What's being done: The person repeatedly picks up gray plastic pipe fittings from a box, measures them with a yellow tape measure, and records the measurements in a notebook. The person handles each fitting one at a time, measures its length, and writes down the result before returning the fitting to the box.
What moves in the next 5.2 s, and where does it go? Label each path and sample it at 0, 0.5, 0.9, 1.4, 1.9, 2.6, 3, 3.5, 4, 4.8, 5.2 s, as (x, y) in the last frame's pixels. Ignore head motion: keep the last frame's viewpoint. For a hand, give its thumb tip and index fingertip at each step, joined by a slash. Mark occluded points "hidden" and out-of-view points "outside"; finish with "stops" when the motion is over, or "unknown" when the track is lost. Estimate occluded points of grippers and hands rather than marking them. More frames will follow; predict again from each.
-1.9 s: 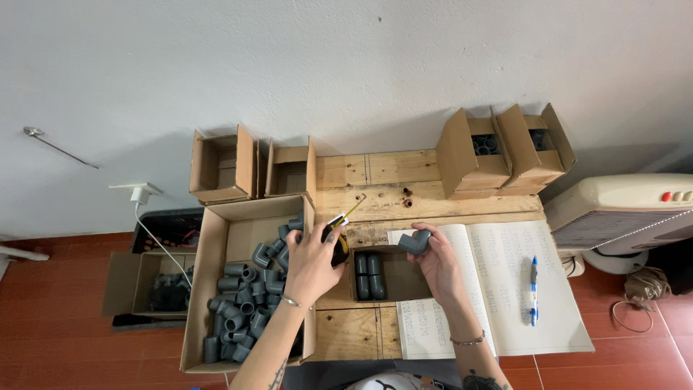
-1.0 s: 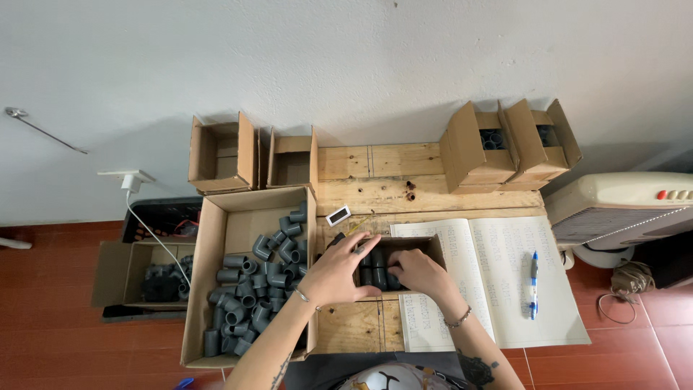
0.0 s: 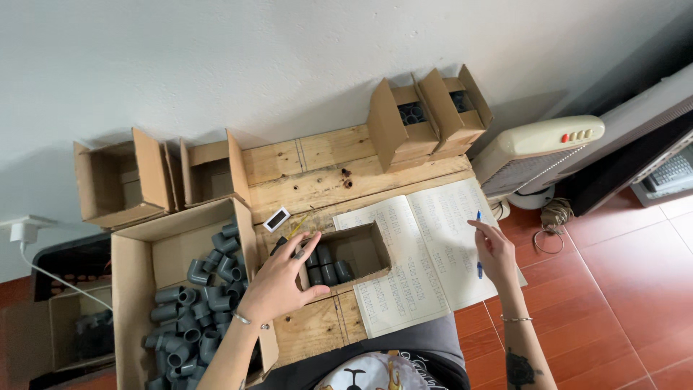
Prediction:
yellow and black tape measure: (280, 246) (280, 246) (280, 246) (280, 246) (280, 246) (280, 246) (280, 246) (280, 246) (288, 258) (298, 237) (308, 266)
blue and white pen: (479, 245) (514, 266) (508, 269) (498, 265) (477, 248) stops
gray plastic elbow fitting: (224, 243) (224, 243) (224, 243) (224, 243) (224, 243) (224, 243) (226, 245) (251, 238) (338, 219) (340, 217) (345, 215)
left hand: (328, 293)/(320, 231) (330, 289)/(320, 231) (330, 287)/(320, 231) (330, 288)/(319, 232) (329, 288)/(319, 232) (213, 241)/(211, 236) (229, 248)/(219, 237) (260, 247)/(259, 251) (273, 256)/(277, 252) (314, 254)/(297, 210) (312, 288)/(319, 232)
right hand: (478, 233)/(470, 222) (491, 267)/(489, 266) (485, 267)/(482, 271) (481, 253)/(481, 243) (488, 238)/(473, 227) (390, 234)/(376, 235) (380, 240)/(365, 240) (324, 257)/(312, 240) (330, 230)/(332, 206) (340, 227)/(342, 206) (345, 223)/(345, 204)

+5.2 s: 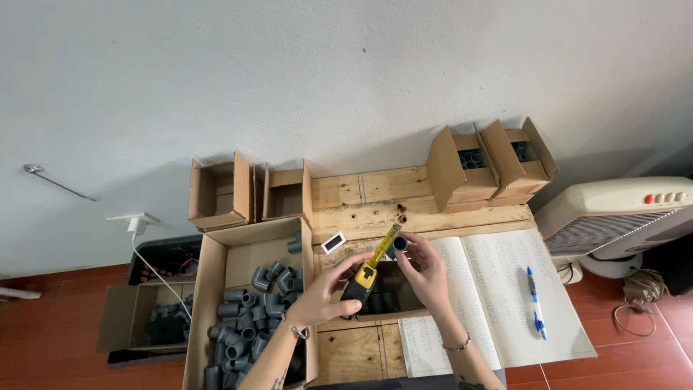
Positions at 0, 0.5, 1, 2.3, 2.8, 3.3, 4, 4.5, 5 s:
left hand: (363, 303)/(374, 255) (363, 308)/(376, 260) (366, 314)/(377, 262) stops

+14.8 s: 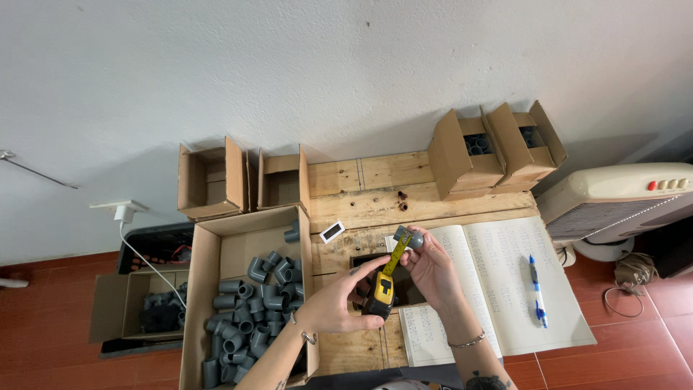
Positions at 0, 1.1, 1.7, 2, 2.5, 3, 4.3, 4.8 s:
yellow and black tape measure: (381, 294) (382, 294) (382, 295) (383, 295) (380, 297) (330, 252) (339, 277) (339, 277)
blue and white pen: (538, 290) (538, 290) (538, 290) (538, 290) (538, 290) (538, 290) (538, 290) (536, 276)
gray plastic elbow fitting: (409, 237) (405, 234) (404, 234) (404, 234) (404, 233) (415, 241) (385, 272) (385, 272)
left hand: (381, 321)/(390, 257) (383, 322)/(391, 259) (382, 322)/(392, 259) (383, 322)/(391, 259) (381, 324)/(392, 261) (340, 271)/(328, 214) (355, 277)/(360, 252) (356, 278)/(360, 255)
right hand: (424, 237)/(409, 230) (417, 244)/(418, 240) (418, 243)/(418, 240) (418, 244)/(418, 240) (419, 242)/(417, 243) (427, 249)/(419, 228) (396, 268)/(395, 268) (531, 283)/(536, 263)

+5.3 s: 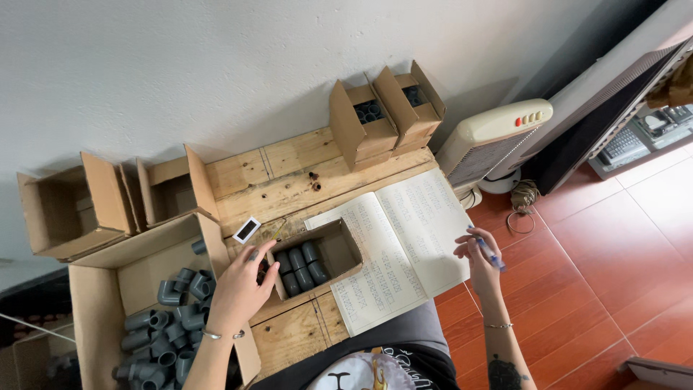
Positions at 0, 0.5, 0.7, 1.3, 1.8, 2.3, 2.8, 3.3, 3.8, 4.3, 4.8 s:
yellow and black tape measure: (263, 269) (263, 269) (263, 269) (263, 269) (263, 269) (263, 269) (263, 269) (263, 272) (254, 252) (272, 258) (274, 263)
blue and white pen: (486, 249) (474, 250) (476, 248) (445, 235) stops
gray plastic elbow fitting: (199, 247) (199, 247) (199, 247) (199, 247) (199, 247) (203, 242) (206, 240) (297, 216) (310, 217) (301, 205) (300, 204)
left hand: (276, 264)/(273, 242) (276, 265)/(274, 242) (276, 264)/(273, 242) (275, 265)/(273, 242) (258, 258)/(259, 236) (193, 257)/(196, 242) (209, 263)/(195, 255) (245, 274)/(247, 264) (250, 272)/(249, 240) (272, 281)/(270, 228) (275, 284)/(274, 234)
right hand: (470, 239)/(466, 231) (454, 253)/(455, 260) (456, 250)/(455, 254) (453, 222)/(438, 215) (460, 221)/(447, 215) (389, 228)/(374, 227) (290, 262)/(276, 254) (294, 228)/(289, 213) (304, 222)/(298, 201) (296, 214)/(295, 189) (296, 214)/(298, 192)

